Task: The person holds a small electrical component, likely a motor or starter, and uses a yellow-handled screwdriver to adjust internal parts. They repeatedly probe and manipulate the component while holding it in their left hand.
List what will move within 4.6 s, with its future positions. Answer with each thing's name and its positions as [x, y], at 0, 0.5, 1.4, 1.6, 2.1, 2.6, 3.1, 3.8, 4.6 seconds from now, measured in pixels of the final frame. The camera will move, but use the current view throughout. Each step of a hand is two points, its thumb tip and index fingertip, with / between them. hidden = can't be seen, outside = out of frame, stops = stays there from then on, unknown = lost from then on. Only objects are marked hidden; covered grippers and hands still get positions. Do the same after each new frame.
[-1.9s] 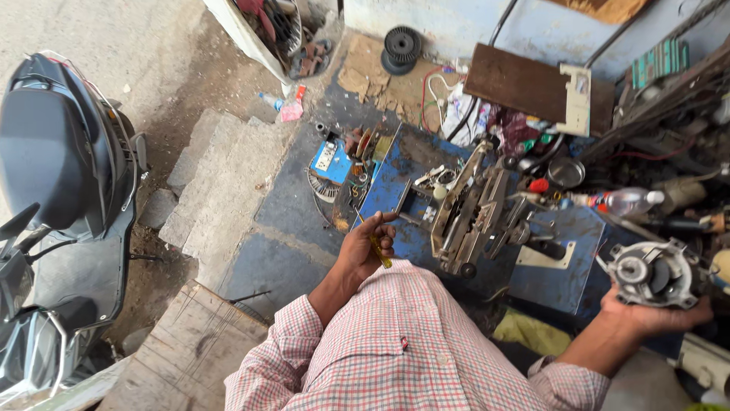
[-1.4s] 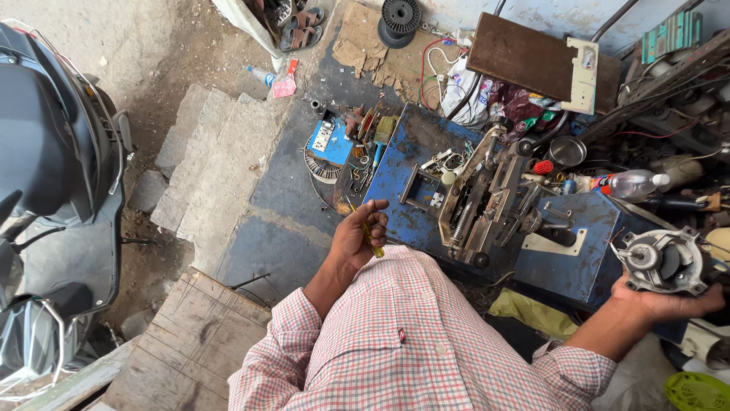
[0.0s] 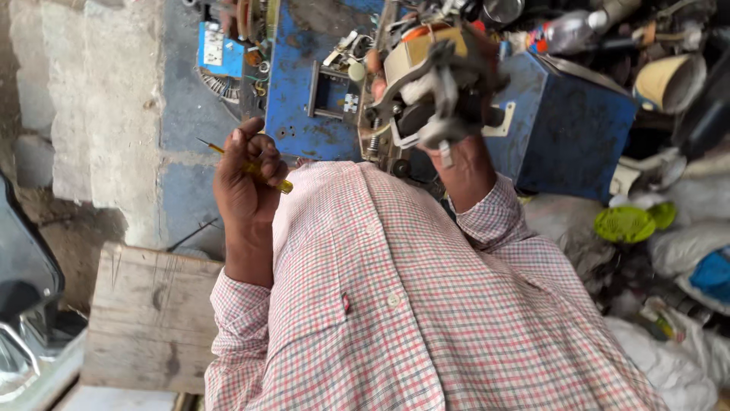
small electric motor: [437, 82] [386, 85] [376, 81] [411, 70] [586, 100] [567, 116] [568, 119] [564, 119] [559, 106]
yellow-handled screwdriver: [253, 170] [228, 231] [314, 190] [307, 184] [291, 148] [327, 133] [326, 134] [325, 135] [344, 134]
left hand: [232, 134]/[256, 123] [228, 200]/[225, 180] [347, 173]/[317, 127] [331, 167]/[303, 129] [304, 142]/[285, 119] [347, 127]/[336, 132] [345, 122]/[332, 138] [339, 119]/[338, 148] [357, 122]/[359, 132]
right hand: [496, 72]/[435, 52] [415, 38]/[342, 48] [430, 28]/[385, 37] [474, 32]/[442, 34] [642, 92]/[625, 54] [619, 120]/[608, 90] [625, 120]/[609, 91] [616, 126]/[598, 97] [604, 109]/[590, 83]

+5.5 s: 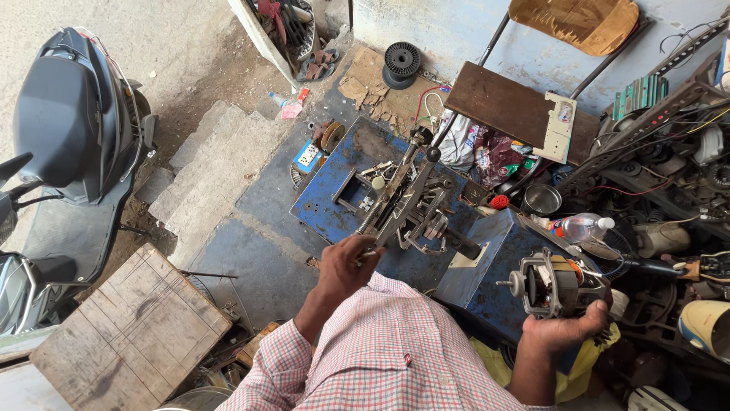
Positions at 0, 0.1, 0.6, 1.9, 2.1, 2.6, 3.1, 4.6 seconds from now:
small electric motor: [557, 285] [557, 285] [555, 286] [555, 289] [554, 289] [557, 291] [493, 242] [394, 214]
left hand: [383, 251]/[375, 243] [386, 253]/[381, 246] [388, 252]/[387, 249] [388, 250]/[383, 247] [389, 251]/[384, 248] [387, 251]/[383, 249] [386, 261]/[384, 248] [383, 251]/[369, 209]
right hand: [603, 304]/[589, 275] [604, 305]/[591, 274] [601, 306]/[590, 276] [604, 308]/[592, 277] [605, 311]/[595, 280] [611, 312]/[597, 281] [541, 233]/[503, 220] [429, 190]/[376, 196]

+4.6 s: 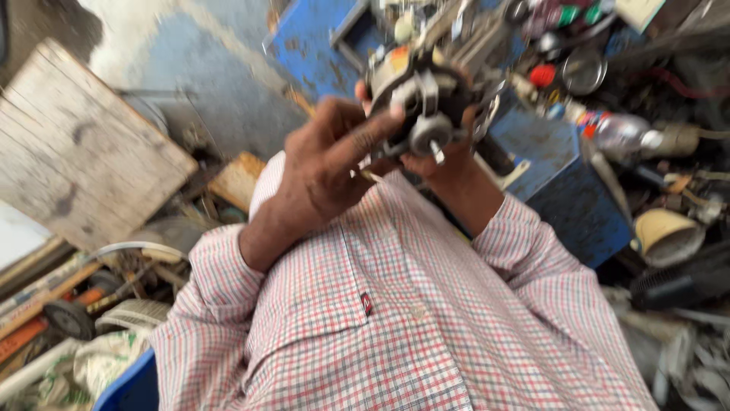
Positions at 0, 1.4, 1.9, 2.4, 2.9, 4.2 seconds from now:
small electric motor: [417, 100] [419, 74] [425, 79] [424, 72] [427, 72] [420, 67]
yellow-handled screwdriver: [365, 174] [368, 150] [376, 149] [370, 144] [367, 129] [371, 147]
left hand: [393, 164]/[391, 112] [401, 144]/[398, 97] [400, 148]/[402, 91] [397, 145]/[404, 102] [395, 132]/[401, 72] [396, 132]/[388, 79]
right hand: [480, 76]/[397, 64] [458, 35]/[406, 38] [469, 38]/[410, 39] [479, 37]/[417, 31] [479, 36]/[418, 26] [464, 29]/[408, 26]

